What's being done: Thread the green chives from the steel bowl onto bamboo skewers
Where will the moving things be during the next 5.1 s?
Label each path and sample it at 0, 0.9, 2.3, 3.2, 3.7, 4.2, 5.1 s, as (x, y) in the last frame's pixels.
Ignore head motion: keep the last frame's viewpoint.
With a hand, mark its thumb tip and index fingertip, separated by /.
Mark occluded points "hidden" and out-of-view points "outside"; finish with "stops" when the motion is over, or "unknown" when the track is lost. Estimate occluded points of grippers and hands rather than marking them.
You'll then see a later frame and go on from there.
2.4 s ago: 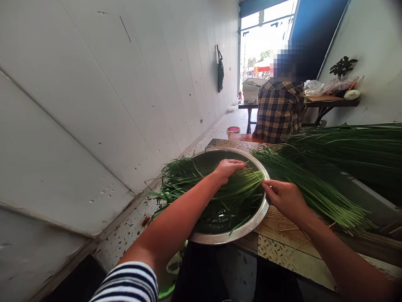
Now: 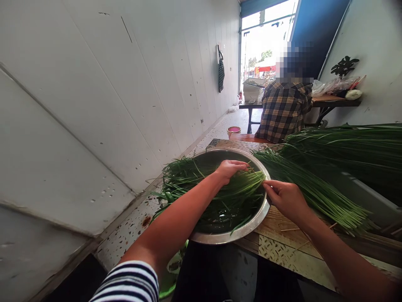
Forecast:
left hand: (249, 166)/(248, 165) (249, 165)/(247, 165) (251, 166)/(248, 165) (238, 171)/(239, 169) (236, 167)/(240, 167) (247, 165)/(247, 164) (245, 165)/(247, 163)

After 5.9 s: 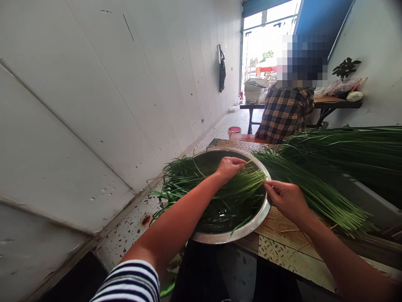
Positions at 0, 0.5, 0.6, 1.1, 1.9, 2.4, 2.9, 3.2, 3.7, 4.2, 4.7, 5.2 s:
left hand: (245, 165)/(247, 163) (244, 166)/(247, 163) (245, 166)/(247, 163) (245, 166)/(247, 163) (245, 167)/(248, 165) (250, 174)/(255, 174) (239, 170)/(242, 166) (244, 166)/(247, 167) (248, 165)/(248, 165) stops

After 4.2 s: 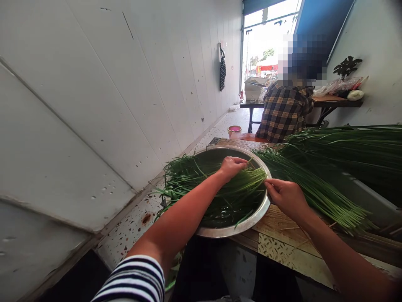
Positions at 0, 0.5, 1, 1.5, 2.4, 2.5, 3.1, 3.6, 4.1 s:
left hand: (247, 164)/(248, 163) (246, 164)/(248, 163) (246, 165)/(248, 163) (246, 165)/(249, 164) (232, 167)/(233, 163) (233, 166)/(234, 165) (245, 165)/(245, 163) stops

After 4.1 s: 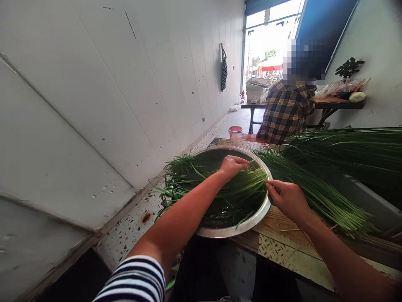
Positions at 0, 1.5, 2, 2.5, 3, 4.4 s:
left hand: (249, 166)/(248, 163) (242, 164)/(245, 162) (247, 162)/(249, 162) (249, 163)/(250, 165) (250, 164)/(251, 165) (230, 167)/(234, 167)

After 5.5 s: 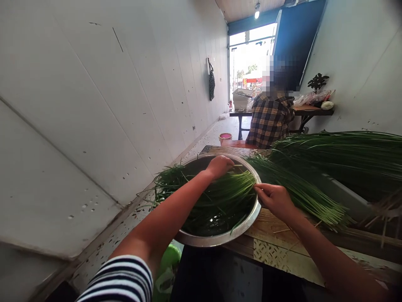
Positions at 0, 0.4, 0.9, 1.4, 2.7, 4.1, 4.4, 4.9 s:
left hand: (233, 167)/(235, 168) (236, 169)/(238, 169) (237, 169)/(239, 170) (238, 170)/(238, 169) (245, 173)/(245, 173) (228, 174)/(232, 172) (226, 170)/(229, 169) (241, 169)/(241, 170)
right hand: (256, 189)/(251, 190) (256, 191)/(251, 193) (257, 191)/(252, 192) (257, 190)/(251, 191) (257, 190)/(251, 189) (258, 194)/(253, 192) (258, 191)/(252, 193) (258, 192)/(256, 201)

